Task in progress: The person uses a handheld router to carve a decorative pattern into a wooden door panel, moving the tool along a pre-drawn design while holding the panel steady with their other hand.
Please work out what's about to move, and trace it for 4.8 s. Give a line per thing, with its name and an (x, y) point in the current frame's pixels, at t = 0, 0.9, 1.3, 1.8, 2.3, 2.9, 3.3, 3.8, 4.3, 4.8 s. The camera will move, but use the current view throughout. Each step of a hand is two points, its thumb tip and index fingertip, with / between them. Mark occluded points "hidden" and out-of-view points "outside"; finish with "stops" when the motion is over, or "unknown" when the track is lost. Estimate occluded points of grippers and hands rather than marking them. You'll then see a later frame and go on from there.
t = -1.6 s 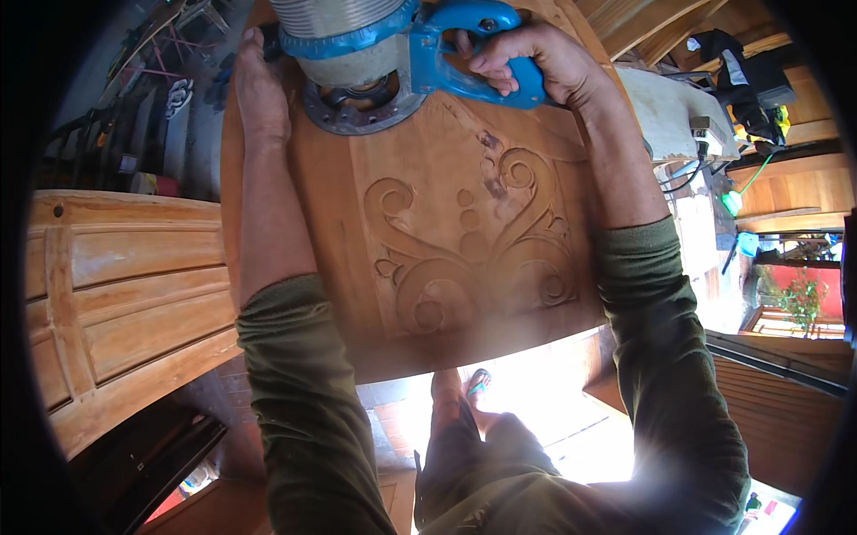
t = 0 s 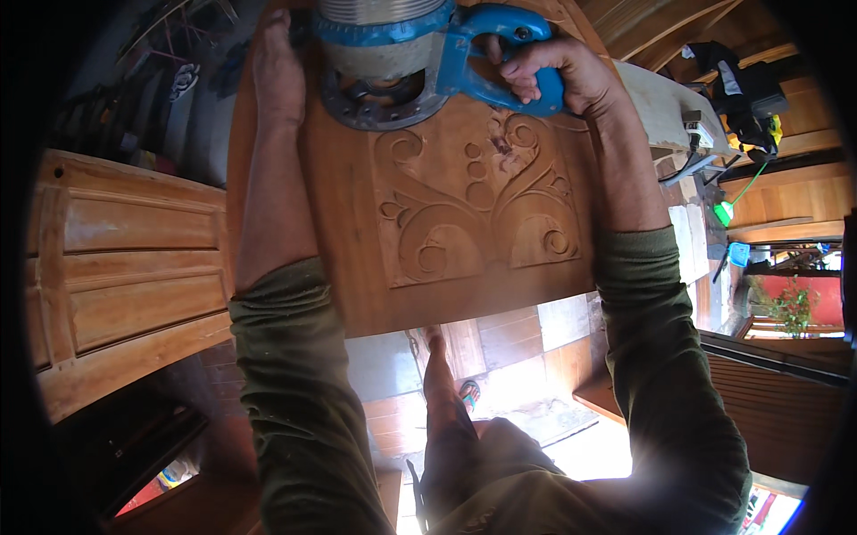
blue and silver wood router: (388, 47) (389, 69) (389, 79) (389, 82) (380, 83) (377, 77) (382, 67) (386, 56) (391, 51) (413, 31)
left hand: (270, 24)/(280, 16) (267, 41)/(283, 31) (255, 53)/(280, 40) (258, 57)/(272, 45) (243, 64)/(261, 48) (235, 63)/(268, 41) (251, 52)/(258, 35) (258, 35)/(273, 19) (265, 34)/(296, 29) (274, 25)/(297, 31)
right hand: (507, 70)/(502, 68) (513, 97)/(522, 99) (514, 109)/(517, 109) (521, 113)/(515, 108) (520, 115)/(510, 106) (516, 110)/(504, 99) (512, 102)/(504, 92) (507, 90)/(501, 80) (518, 96)/(495, 84) (554, 71)/(525, 56)

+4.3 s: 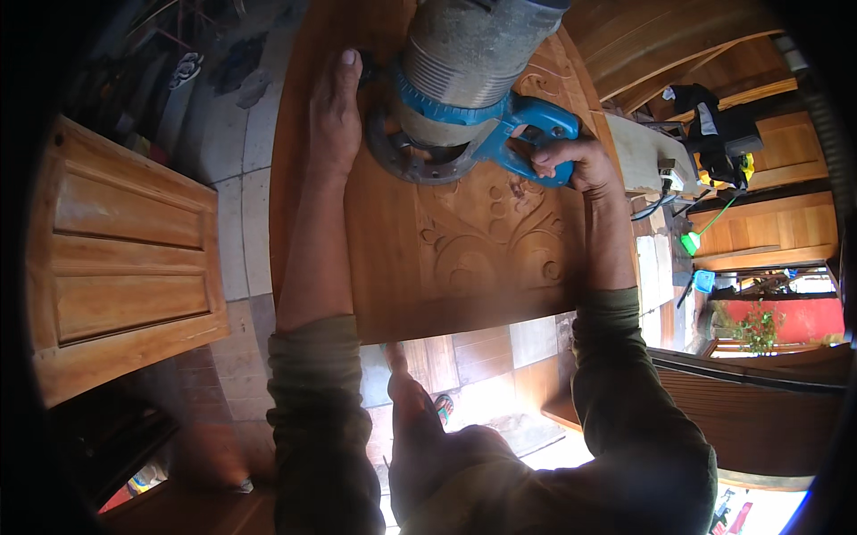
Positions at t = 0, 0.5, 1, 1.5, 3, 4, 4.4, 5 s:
blue and silver wood router: (455, 100) (478, 90) (617, 126) (607, 125) (600, 118) stops
left hand: (350, 53)/(363, 52) (367, 50)/(364, 54) (525, 101)/(531, 109) (529, 109)/(533, 114) (519, 186)/(494, 160) (410, 248)/(363, 229) stops
right hand: (547, 157)/(528, 142) (577, 142)/(555, 124) (674, 179)/(655, 159) (666, 167)/(642, 140) (663, 154)/(644, 145) (667, 161)/(646, 149) stops

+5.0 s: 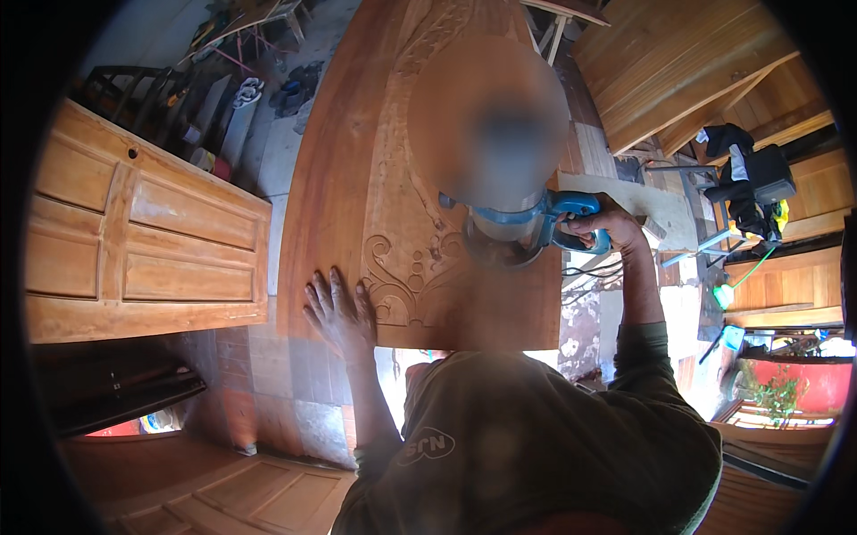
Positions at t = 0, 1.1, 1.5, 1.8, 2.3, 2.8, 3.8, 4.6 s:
blue and silver wood router: (513, 187) (513, 188) (508, 186) (510, 197) (517, 195) (433, 97) (416, 134) (420, 129)
left hand: (360, 286)/(331, 269) (359, 284)/(332, 270) (439, 187)/(439, 195) (447, 183)/(459, 192) (446, 178)/(457, 191) (364, 103)/(376, 110) (352, 84)/(364, 91) (353, 79)/(363, 69)
right hand: (575, 229)/(564, 217) (574, 231)/(566, 217) (574, 234)/(566, 221) (574, 245)/(565, 225) (571, 237)/(566, 217) (489, 148)/(487, 134) (466, 124)/(462, 117) (463, 124)/(459, 118)

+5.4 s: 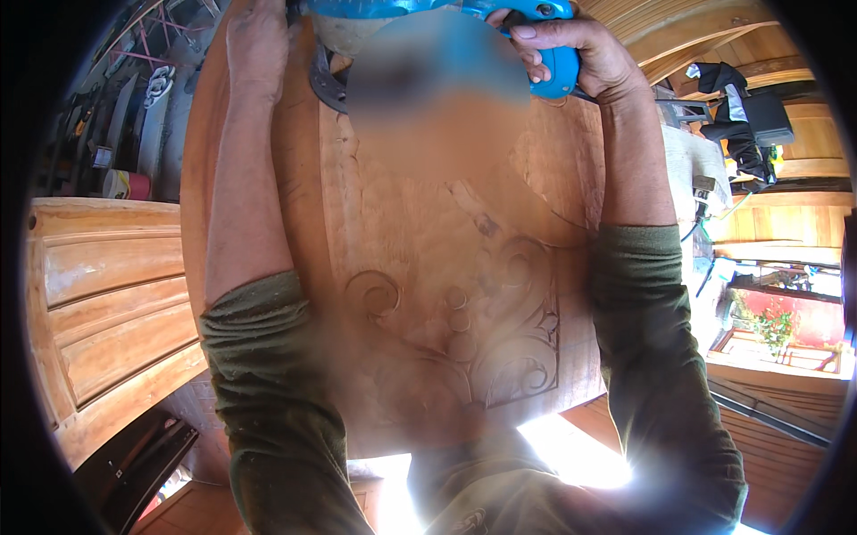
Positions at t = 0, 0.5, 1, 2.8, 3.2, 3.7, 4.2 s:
blue and silver wood router: (408, 35) (410, 36) (401, 21) (390, 32) (396, 25) (389, 23) (388, 28)
left hand: outside outside outside (228, 4)/outside outside outside outside
right hand: (524, 37)/(502, 27) (522, 21)/(499, 25) (518, 34)/(497, 27) outside/(515, 12) outside/(527, 17) outside/(525, 25) outside/(522, 27)

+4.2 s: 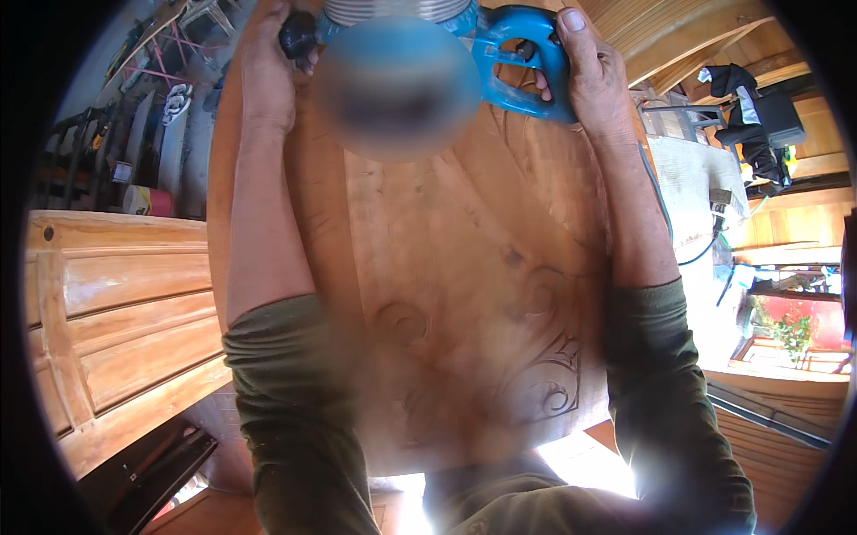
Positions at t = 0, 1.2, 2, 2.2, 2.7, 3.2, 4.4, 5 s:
blue and silver wood router: (402, 56) (392, 63) (406, 65) (406, 61) (404, 60) (401, 63) (403, 53) (399, 25)
left hand: (282, 15)/(299, 8) (259, 22)/(270, 21) (241, 9)/(278, 1) (270, 18)/(288, 20) (258, 9)/(298, 18) (262, 11)/(302, 3) (282, 14)/outside (421, 43)/outside
right hand: (566, 14)/(535, 51) (547, 0)/(518, 31) (548, 3)/(519, 33) outside/(519, 32) (540, 0)/(518, 38) outside/(516, 29) (547, 3)/(517, 45) (532, 16)/(516, 50)

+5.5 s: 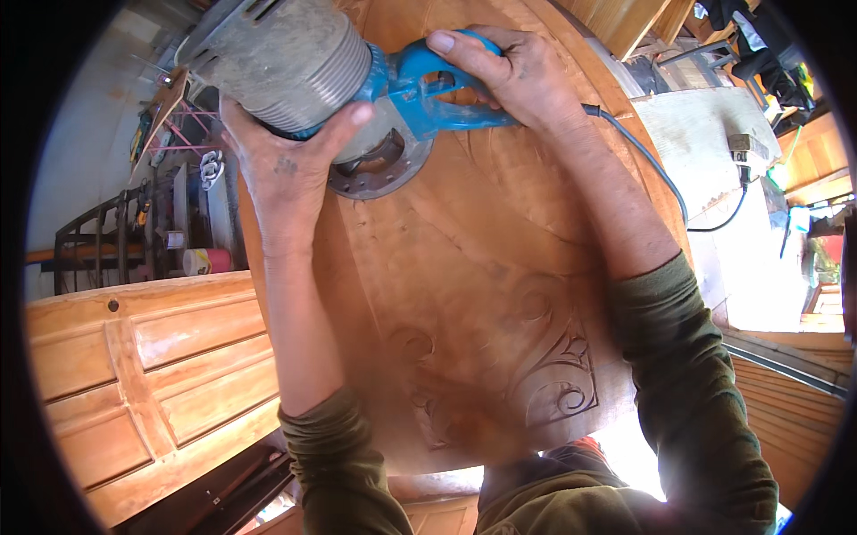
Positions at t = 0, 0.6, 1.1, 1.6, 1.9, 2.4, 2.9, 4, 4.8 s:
blue and silver wood router: (328, 100) (326, 98) (329, 100) (342, 121) (351, 126) (355, 128) (357, 126) (337, 115) (322, 101)
left hand: (354, 115)/(244, 73) (361, 107)/(245, 65) (351, 122)/(257, 70) (332, 122)/(252, 77) (353, 116)/(277, 61) (327, 119)/(269, 70) (350, 126)/(273, 73) (351, 116)/(279, 74) (358, 119)/(260, 61)
right hand: (426, 60)/(439, 57) (420, 59)/(444, 63) (415, 47)/(430, 70) (423, 35)/(423, 58) (430, 27)/(431, 59) (428, 39)/(433, 69) (424, 38)/(428, 56) (420, 46)/(434, 64) (417, 65)/(430, 72)

